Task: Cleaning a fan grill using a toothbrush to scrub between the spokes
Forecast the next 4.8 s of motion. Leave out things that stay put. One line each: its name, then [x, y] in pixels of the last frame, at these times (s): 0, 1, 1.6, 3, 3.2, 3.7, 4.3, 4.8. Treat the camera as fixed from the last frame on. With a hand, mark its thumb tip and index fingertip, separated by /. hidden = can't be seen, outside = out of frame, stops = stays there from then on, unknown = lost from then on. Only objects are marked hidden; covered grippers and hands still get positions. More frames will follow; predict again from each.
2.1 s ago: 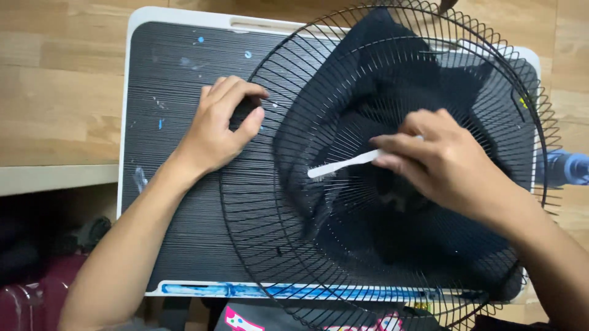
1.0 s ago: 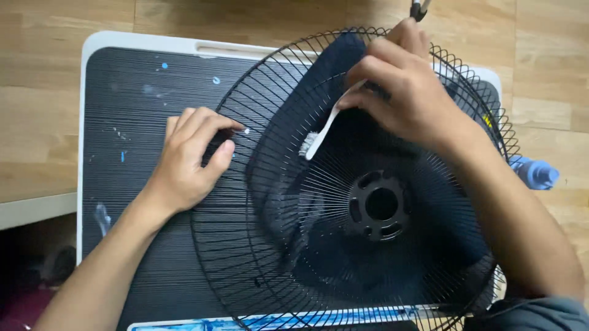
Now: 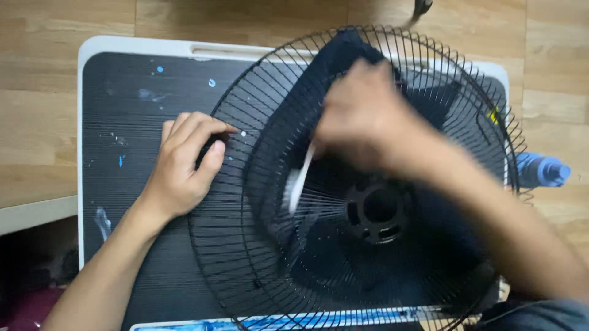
white toothbrush: [307, 162] [290, 172] [320, 139] [279, 222] [312, 124] [284, 212] [287, 213] [315, 125]
right hand: [320, 128]/[325, 141] [314, 162]/[321, 166] [327, 115]/[365, 121] [294, 178]/[332, 198] [327, 108]/[352, 135] [299, 172]/[335, 189] [302, 186]/[340, 207] [332, 105]/[356, 133]

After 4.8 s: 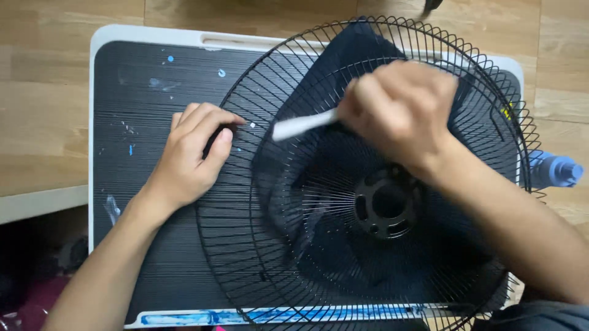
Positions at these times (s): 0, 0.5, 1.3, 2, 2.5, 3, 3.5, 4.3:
white toothbrush: [327, 117] [289, 219] [294, 213] [301, 225] [324, 128] [291, 231] [322, 128] [282, 199]
right hand: [344, 97]/[367, 126] [306, 183]/[337, 198] [303, 161]/[340, 180] [299, 170]/[336, 189] [338, 104]/[351, 126] [295, 179]/[329, 195] [332, 110]/[352, 138] [301, 164]/[331, 186]

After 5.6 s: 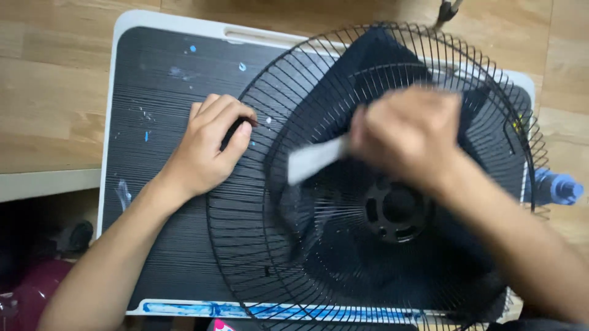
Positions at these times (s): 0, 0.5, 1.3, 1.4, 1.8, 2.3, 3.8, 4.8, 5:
white toothbrush: [337, 148] [340, 168] [338, 146] [374, 98] [351, 176] [374, 106] [372, 105] [345, 127] [342, 147]
right hand: [352, 120]/[379, 145] [346, 122]/[364, 137] [368, 97]/[390, 131] [404, 72]/[414, 112] [363, 116]/[397, 140] [398, 71]/[414, 101] [388, 61]/[406, 88] [375, 81]/[389, 112] [362, 92]/[378, 118]

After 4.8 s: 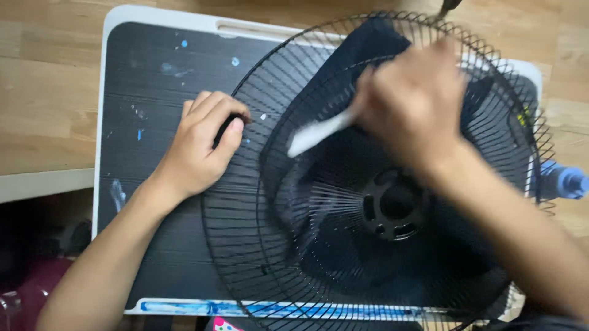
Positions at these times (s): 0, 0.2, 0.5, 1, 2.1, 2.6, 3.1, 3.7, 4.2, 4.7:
white toothbrush: [339, 120] [336, 141] [323, 158] [315, 162] [294, 199] [342, 111] [308, 210] [309, 203] [356, 128] [321, 190]
right hand: [368, 73]/[384, 104] [355, 84]/[373, 111] [353, 98]/[376, 126] [339, 124]/[363, 154] [310, 144]/[336, 164] [368, 86]/[382, 121] [318, 151]/[347, 171] [331, 146]/[362, 175] [369, 97]/[395, 130] [342, 137]/[374, 162]

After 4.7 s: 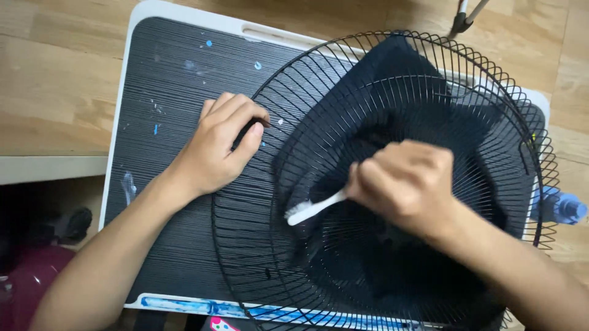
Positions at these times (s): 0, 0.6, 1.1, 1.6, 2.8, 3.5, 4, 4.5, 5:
white toothbrush: [336, 198] [341, 156] [387, 92] [319, 186] [335, 236] [351, 180] [348, 185] [364, 148] [340, 225]
right hand: [361, 147]/[391, 174] [385, 119]/[400, 155] [426, 76]/[427, 115] [351, 134]/[377, 165] [336, 185]/[368, 192] [347, 130]/[365, 142] [353, 136]/[383, 155] [369, 103]/[396, 123] [330, 176]/[356, 186]

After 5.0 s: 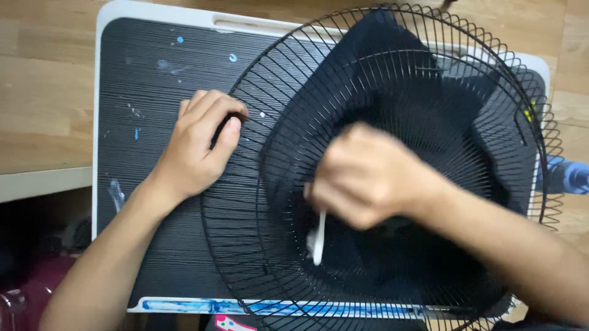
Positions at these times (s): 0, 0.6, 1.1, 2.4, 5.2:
white toothbrush: [322, 218] [331, 163] [375, 130] [366, 206] [528, 276]
left hand: [237, 121]/[245, 120] [235, 121]/[244, 121] [238, 119]/[246, 119] [237, 114]/[247, 120] [229, 112]/[244, 109]
right hand: [307, 168]/[338, 176] [336, 113]/[362, 132] [357, 103]/[389, 112] [342, 173]/[377, 171] [581, 251]/[566, 269]

